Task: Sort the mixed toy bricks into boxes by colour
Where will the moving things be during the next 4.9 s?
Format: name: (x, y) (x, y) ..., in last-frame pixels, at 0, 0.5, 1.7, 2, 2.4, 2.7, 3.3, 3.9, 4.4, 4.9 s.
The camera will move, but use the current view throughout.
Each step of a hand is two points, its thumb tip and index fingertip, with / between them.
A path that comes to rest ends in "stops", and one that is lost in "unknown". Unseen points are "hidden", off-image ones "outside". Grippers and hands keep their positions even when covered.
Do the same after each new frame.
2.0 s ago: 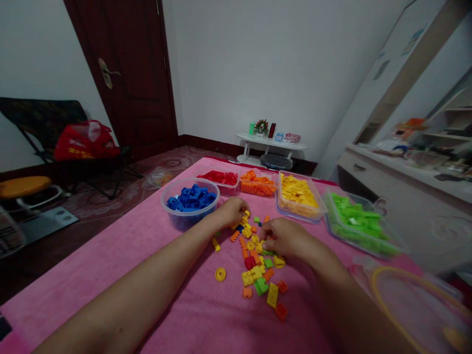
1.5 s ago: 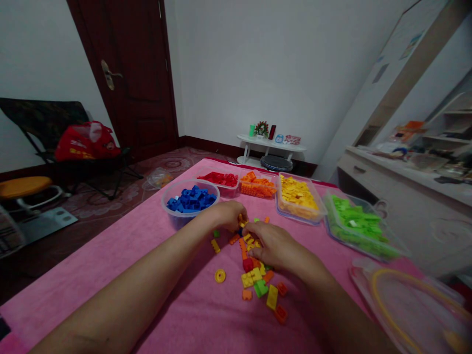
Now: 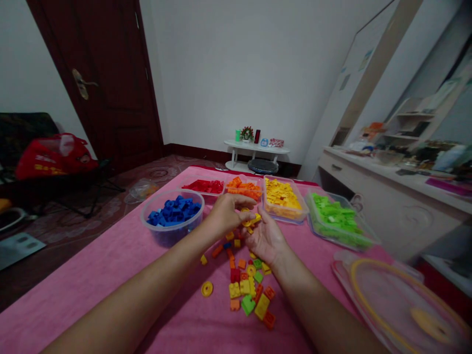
handful of small yellow bricks: (252, 222) (258, 225) (238, 243) (249, 221) (248, 215) (254, 223) (271, 210) (287, 183) hidden hidden
left hand: (253, 215)/(257, 205) (257, 206)/(262, 199) (230, 233)/(231, 233) (235, 227)/(237, 227) (237, 213)/(239, 213) (244, 217)/(254, 204) (209, 201)/(213, 198) (230, 213)/(237, 213) (246, 236)/(252, 237) (251, 226)/(254, 226)
right hand: (256, 207)/(243, 212) (258, 209)/(252, 212) (244, 243)/(239, 241) (250, 223)/(245, 215) (249, 209)/(245, 212) (254, 202)/(244, 209) (269, 196)/(263, 199) (293, 171)/(286, 174) (264, 232)/(263, 229) (283, 250)/(278, 243)

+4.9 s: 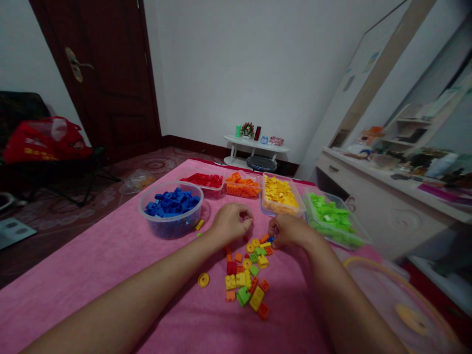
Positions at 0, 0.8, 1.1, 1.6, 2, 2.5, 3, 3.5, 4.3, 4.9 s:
round blue piece: (271, 239) (271, 239) (260, 233) (245, 216) hidden hidden hidden hidden hidden hidden
bunch of mixed toy bricks: (246, 280) (246, 280) (246, 280) (246, 280) (246, 280) (242, 278) (238, 276) (234, 273) (237, 254) (237, 254)
green square brick: (243, 296) (243, 296) (243, 296) (243, 296) (243, 296) (243, 297) (242, 297) (241, 298) (231, 266) (231, 266)
left hand: (250, 221)/(252, 222) (251, 216)/(255, 219) (250, 214)/(254, 216) (247, 200)/(256, 213) (216, 175)/(214, 183) (208, 183)/(205, 186) (215, 177)/(213, 183) (224, 187)/(223, 192) (225, 210)/(234, 211) (237, 206)/(239, 203)
right hand: (279, 246)/(275, 239) (271, 223)/(269, 223) (267, 231)/(262, 225) (250, 220)/(247, 212) (257, 206)/(255, 203) (214, 309)/(205, 276) (177, 277)/(178, 259) (226, 307)/(221, 263) (245, 208)/(240, 204) (252, 204)/(246, 204)

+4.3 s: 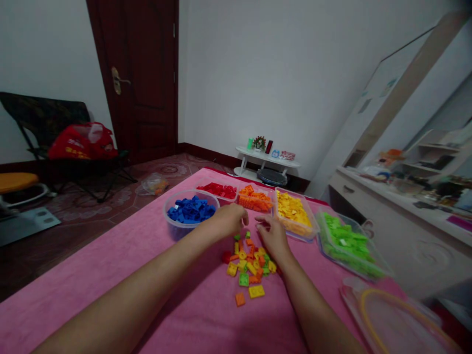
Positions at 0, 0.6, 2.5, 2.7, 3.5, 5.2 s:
small green brick: hidden hidden hidden (269, 247) (282, 233) hidden
left hand: (240, 222)/(248, 225) (251, 220)/(253, 217) (271, 273)/(273, 267) (276, 254)/(275, 250) (257, 262)/(257, 255) (242, 264)/(246, 256)

